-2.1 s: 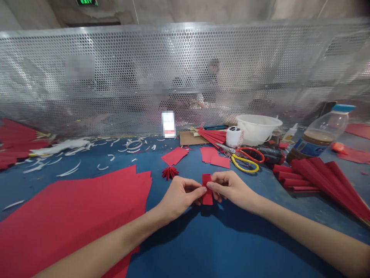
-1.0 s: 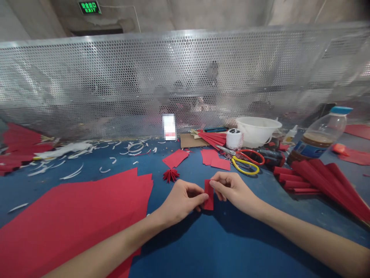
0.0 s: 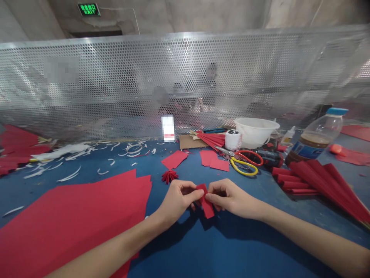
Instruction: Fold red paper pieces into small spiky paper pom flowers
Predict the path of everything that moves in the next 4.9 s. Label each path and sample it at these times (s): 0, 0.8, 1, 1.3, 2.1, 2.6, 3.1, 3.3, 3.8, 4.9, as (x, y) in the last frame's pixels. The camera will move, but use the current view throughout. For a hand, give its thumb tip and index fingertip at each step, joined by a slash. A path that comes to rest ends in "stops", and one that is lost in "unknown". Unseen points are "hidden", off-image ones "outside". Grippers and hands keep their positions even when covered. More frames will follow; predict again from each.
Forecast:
small folded red paper: (205, 202) (200, 194) (196, 187) (203, 197) (211, 204) (203, 189) (206, 198) (205, 196) (201, 190) (206, 194)
left hand: (206, 192)/(205, 199) (197, 180)/(196, 185) (191, 175)/(191, 179) (200, 182)/(201, 189) (207, 194)/(207, 201) (200, 182)/(201, 191) (207, 195)/(208, 212) (207, 190)/(210, 202) (203, 186)/(209, 194) (207, 193)/(210, 197)
right hand: (205, 197)/(215, 207) (208, 202)/(216, 207) (209, 204)/(218, 207) (205, 200)/(211, 206) (206, 199)/(211, 206) (208, 182)/(213, 190) (208, 190)/(209, 189) (211, 190)/(210, 189) (210, 201)/(205, 200) (205, 188)/(207, 196)

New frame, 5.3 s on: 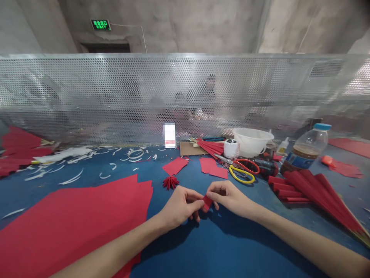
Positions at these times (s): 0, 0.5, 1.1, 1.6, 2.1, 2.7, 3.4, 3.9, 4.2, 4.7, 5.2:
left hand: (208, 202)/(212, 204) (205, 202)/(209, 204) (205, 201)/(207, 204) (207, 202)/(210, 204) (206, 204)/(209, 207) (208, 203)/(208, 208) (207, 195)/(205, 202) (207, 192)/(204, 203) (207, 193)/(202, 202) (205, 198)/(207, 198) (204, 195)/(206, 201)
right hand: (206, 194)/(208, 202) (206, 196)/(207, 201) (207, 195)/(209, 200) (207, 195)/(211, 202) (208, 198)/(210, 203) (208, 196)/(210, 204) (210, 190)/(209, 189) (206, 206)/(202, 197) (207, 202)/(204, 194) (209, 194)/(208, 195) (213, 201)/(207, 199)

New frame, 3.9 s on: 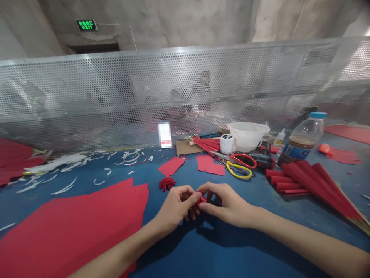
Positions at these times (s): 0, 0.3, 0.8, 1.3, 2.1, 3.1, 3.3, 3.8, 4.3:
small folded red paper: (201, 202) (202, 196) (200, 199) (195, 204) (197, 206) (202, 207) (204, 209) (201, 209) (200, 211)
left hand: (202, 192)/(199, 204) (201, 193)/(197, 203) (201, 199)/(202, 199) (199, 196)/(201, 201) (201, 194)/(202, 203) (203, 203)/(204, 208) (201, 205)/(203, 206) (201, 203)/(203, 205) (204, 198)/(205, 211)
right hand: (201, 208)/(197, 198) (202, 203)/(199, 194) (204, 195)/(203, 196) (209, 201)/(203, 200) (202, 201)/(205, 208) (205, 198)/(210, 211) (206, 198)/(213, 210) (207, 203)/(211, 212) (204, 204)/(208, 215)

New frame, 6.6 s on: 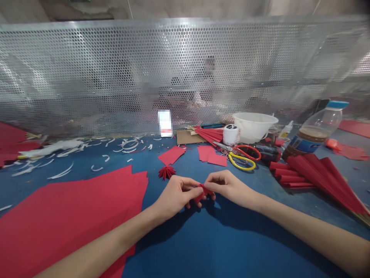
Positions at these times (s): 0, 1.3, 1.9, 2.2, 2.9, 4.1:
left hand: (206, 189)/(208, 192) (204, 186)/(202, 192) (202, 190)/(203, 198) (204, 190)/(204, 196) (203, 192)/(205, 196) (201, 189)/(201, 198)
right hand: (204, 186)/(207, 195) (205, 193)/(209, 201) (202, 191)/(208, 196) (204, 185)/(210, 196) (205, 182)/(208, 196) (203, 191)/(206, 203)

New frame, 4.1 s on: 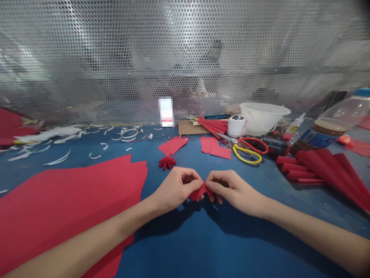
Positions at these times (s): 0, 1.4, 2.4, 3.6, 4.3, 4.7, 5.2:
small folded red paper: (202, 192) (201, 199) (201, 172) (201, 176) (202, 177) (203, 174) (203, 171)
left hand: (204, 181)/(203, 190) (204, 189)/(202, 196) (204, 174)/(202, 172) (206, 181)/(205, 185) (207, 185)/(207, 192) (210, 181)/(210, 190) (212, 178)/(210, 189)
right hand: (206, 184)/(208, 196) (205, 185)/(210, 194) (210, 176)/(210, 178) (207, 178)/(209, 180) (209, 173)/(207, 176) (205, 179)/(205, 185) (205, 174)/(209, 183)

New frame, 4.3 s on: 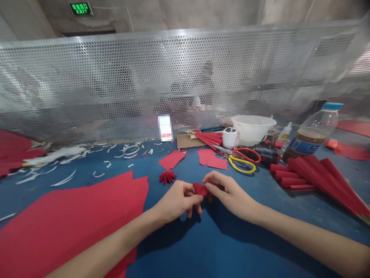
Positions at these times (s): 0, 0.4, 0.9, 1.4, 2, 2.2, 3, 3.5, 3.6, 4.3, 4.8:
small folded red paper: (200, 189) (200, 186) (200, 184) (201, 181) (207, 198) (206, 211) (201, 194) (200, 191) (200, 191) (202, 200) (201, 186)
left hand: (205, 197)/(206, 204) (207, 193)/(208, 201) (208, 189)/(208, 201) (207, 187)/(204, 201) (203, 201)/(200, 207) (203, 208)/(198, 212) (205, 194)/(203, 204) (205, 190)/(204, 203) (204, 189)/(204, 203) (206, 198)/(205, 207) (205, 191)/(203, 199)
right hand: (206, 185)/(204, 188) (202, 191)/(203, 197) (202, 187)/(207, 195) (204, 183)/(207, 194) (205, 213)/(206, 218) (205, 203)/(209, 212) (203, 196)/(209, 204) (202, 194)/(208, 203) (202, 194)/(208, 202) (204, 195)/(208, 202) (204, 193)/(210, 200)

